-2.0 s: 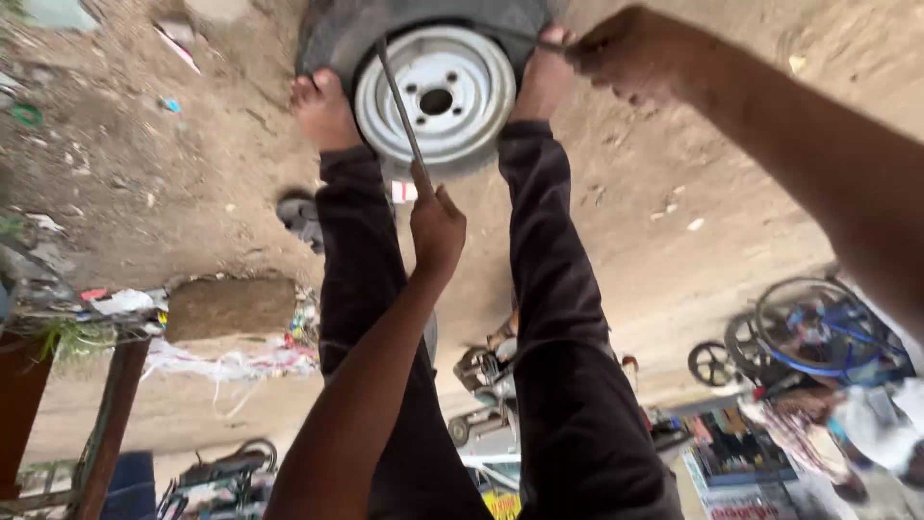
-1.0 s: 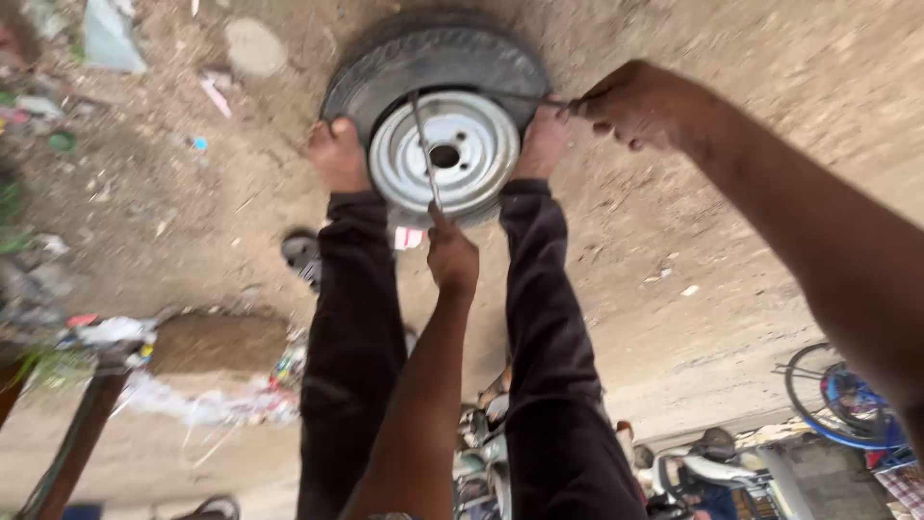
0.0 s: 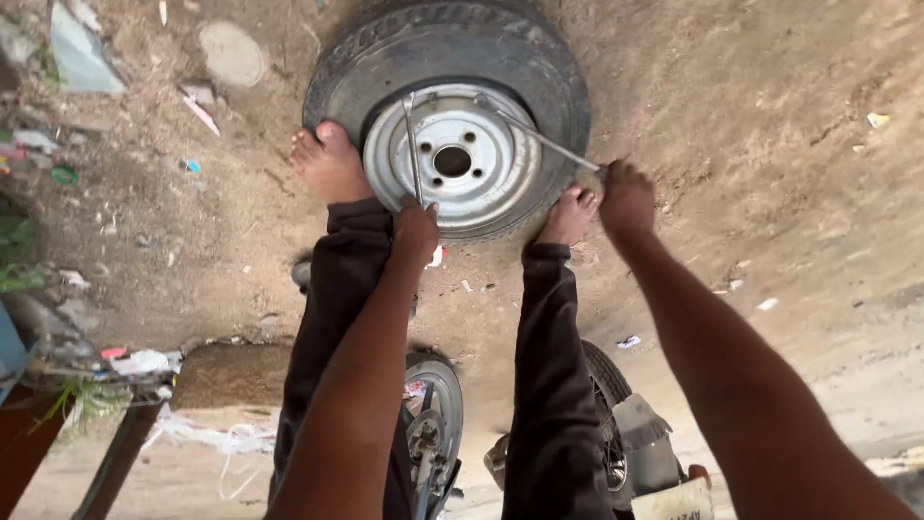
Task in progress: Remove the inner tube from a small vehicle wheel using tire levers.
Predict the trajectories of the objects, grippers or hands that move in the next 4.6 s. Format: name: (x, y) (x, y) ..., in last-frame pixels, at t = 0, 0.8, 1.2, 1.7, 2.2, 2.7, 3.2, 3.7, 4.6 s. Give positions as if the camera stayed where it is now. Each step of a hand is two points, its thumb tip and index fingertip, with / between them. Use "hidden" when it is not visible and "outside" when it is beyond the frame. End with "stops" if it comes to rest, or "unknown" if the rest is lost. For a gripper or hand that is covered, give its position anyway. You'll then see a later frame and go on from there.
long-handled tire lever: (416, 170) (381, 162) (372, 173) (363, 143) (354, 153) (346, 144) (345, 164) (357, 176) (345, 163)
short-handled tire lever: (556, 147) (509, 164) (475, 176) (606, 131) (605, 100) (441, 166) (602, 124) (606, 135) (450, 188)
left hand: (433, 203)/(411, 201) (414, 180)/(397, 205) (394, 173)/(384, 195) (393, 157)/(386, 178) (385, 166)/(381, 187) (384, 152)/(377, 164) (381, 183)/(377, 197) (387, 194)/(380, 204) (383, 164)/(378, 177)

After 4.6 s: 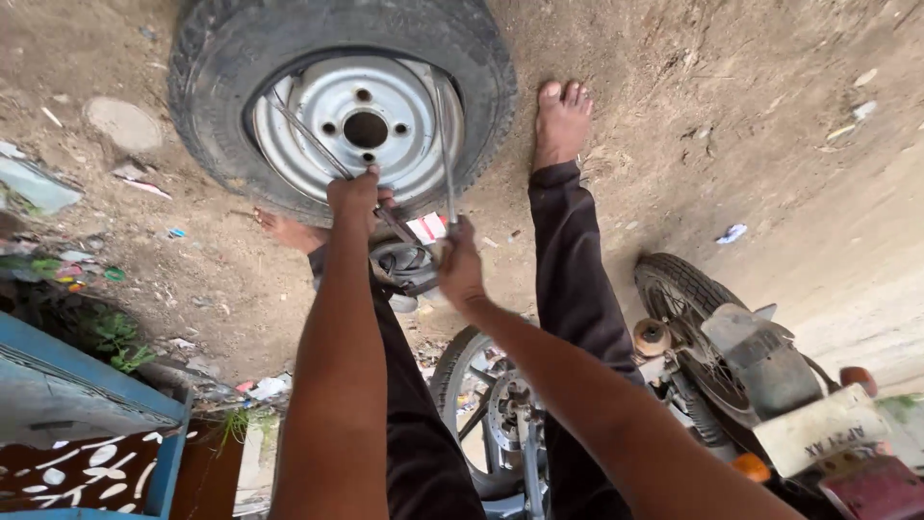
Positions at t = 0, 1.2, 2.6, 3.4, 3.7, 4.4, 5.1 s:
long-handled tire lever: (342, 169) (347, 155) (339, 139) (337, 135) (317, 185) (284, 202) (393, 196)
short-handled tire lever: (448, 173) (544, 146) (584, 138) (400, 184) (423, 194) (505, 196) (538, 204)
left hand: (380, 162)/(380, 175) (385, 156)/(387, 171) (382, 139)/(382, 154) (384, 156)/(381, 172) (337, 217)/(342, 217) (274, 205)/(303, 206) (396, 204)/(401, 185)
right hand: (451, 241)/(457, 215) (596, 180)/(578, 191) (652, 151)/(637, 150) (341, 217)/(337, 213) (378, 257)/(382, 258) (472, 264)/(476, 269) (513, 264)/(517, 268)

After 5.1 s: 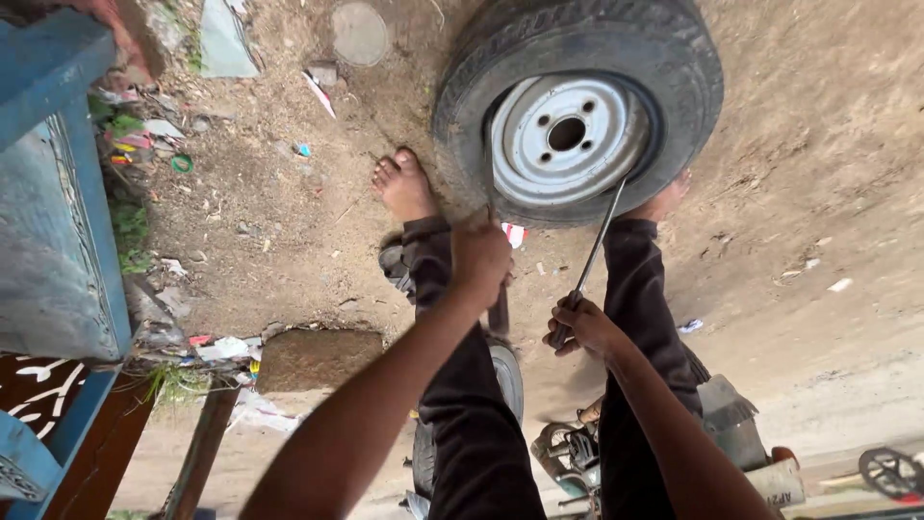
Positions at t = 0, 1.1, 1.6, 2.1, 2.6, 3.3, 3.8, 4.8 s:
long-handled tire lever: (491, 217) (456, 230) (427, 241) (555, 231) (589, 177) (416, 168) (373, 114) (294, 17)
short-handled tire lever: (591, 260) (571, 218) (595, 241) (623, 197) (621, 172) (414, 135) (380, 98) (291, 42)
small wheel with black tire and silver rim: (569, 127) (569, 127) (569, 127) (569, 127) (569, 127) (569, 127) (569, 127) (584, 102)
left hand: (495, 225)/(498, 208) (449, 237)/(462, 246) (425, 234)/(440, 248) (582, 220)/(578, 219) (609, 167)/(617, 168) (431, 186)/(438, 170) (383, 153)/(367, 115) (423, 86)/(422, 89)
right hand: (553, 305)/(553, 310) (540, 281)/(541, 280) (552, 296)/(552, 297) (546, 315)/(544, 316) (551, 310)/(546, 314) (478, 275)/(487, 239) (672, 294)/(676, 289) (631, 145)/(692, 129)

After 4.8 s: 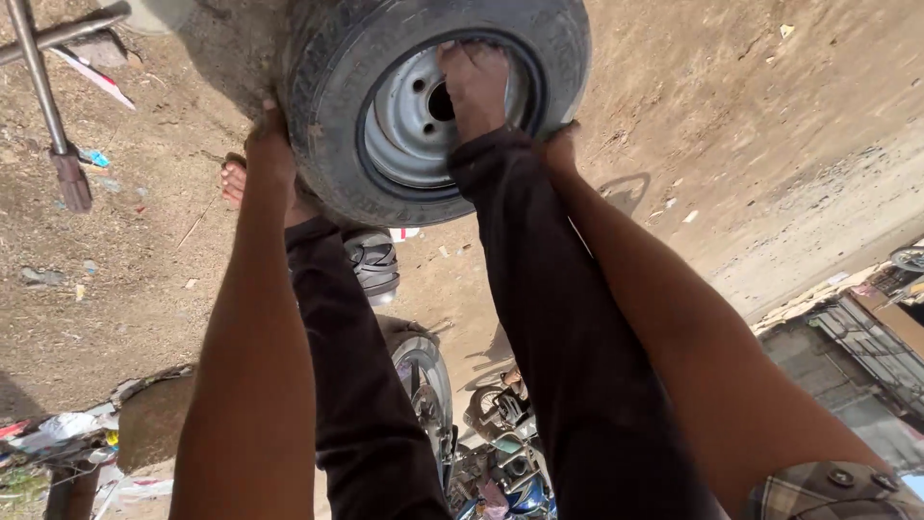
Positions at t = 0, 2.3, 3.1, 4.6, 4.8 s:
small wheel with black tire and silver rim: (445, 101) (457, 92) (454, 48) (466, 66) (466, 66)
black rubber inner tube: hidden hidden hidden (429, 125) (438, 98)
left hand: (264, 111)/(265, 117) (385, 34)/(376, 40) (399, 144)/(306, 140) (419, 162)/(417, 139) (434, 132)/(440, 127)
right hand: (502, 147)/(552, 124) (416, 68)/(437, 35) outside (431, 101)/(457, 127) (431, 98)/(453, 128)

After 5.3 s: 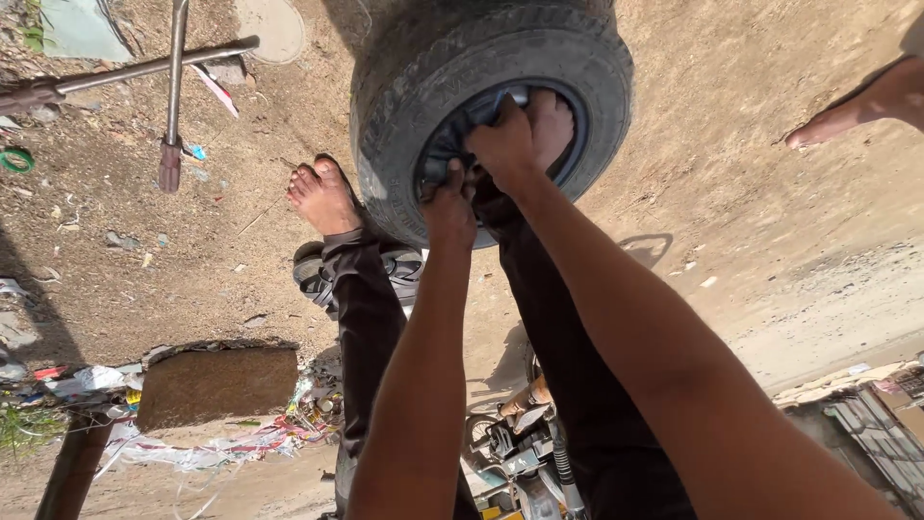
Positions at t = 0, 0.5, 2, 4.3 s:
small wheel with black tire and silver rim: (495, 127) (506, 119) (488, 96) (467, 84)
black rubber inner tube: (469, 133) (481, 121) (448, 105) (470, 72)
left hand: (462, 148)/(457, 147) (417, 76)/(416, 61) outside outside
right hand: (471, 124)/(483, 107) (472, 140)/(466, 131) (445, 115)/(444, 112) (465, 106)/(464, 96)

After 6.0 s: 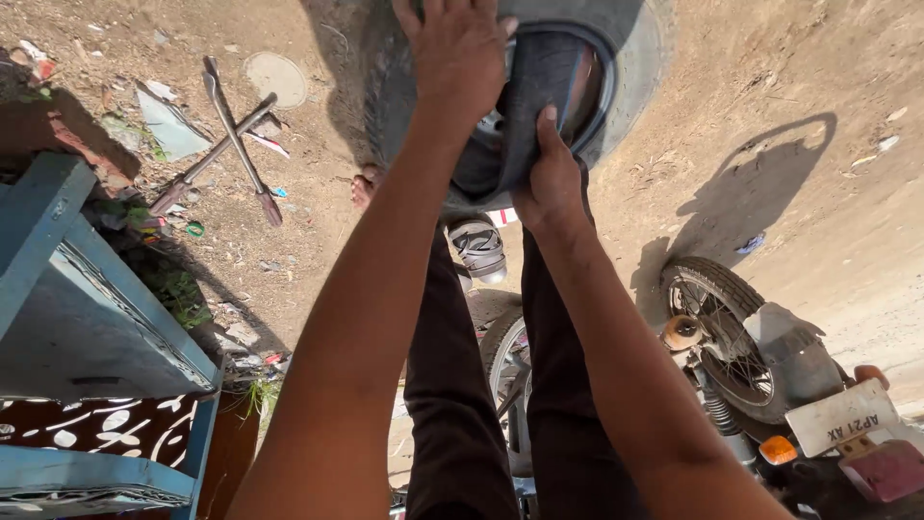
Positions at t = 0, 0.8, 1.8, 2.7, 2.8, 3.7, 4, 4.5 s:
black rubber inner tube: (531, 116) (508, 122) (480, 281) (498, 247) (512, 268) outside hidden outside
right hand: (548, 110)/(512, 105) (563, 109)/(516, 120) (588, 262)/(572, 253) (582, 232)/(545, 237) (581, 226)/(544, 225) outside unknown

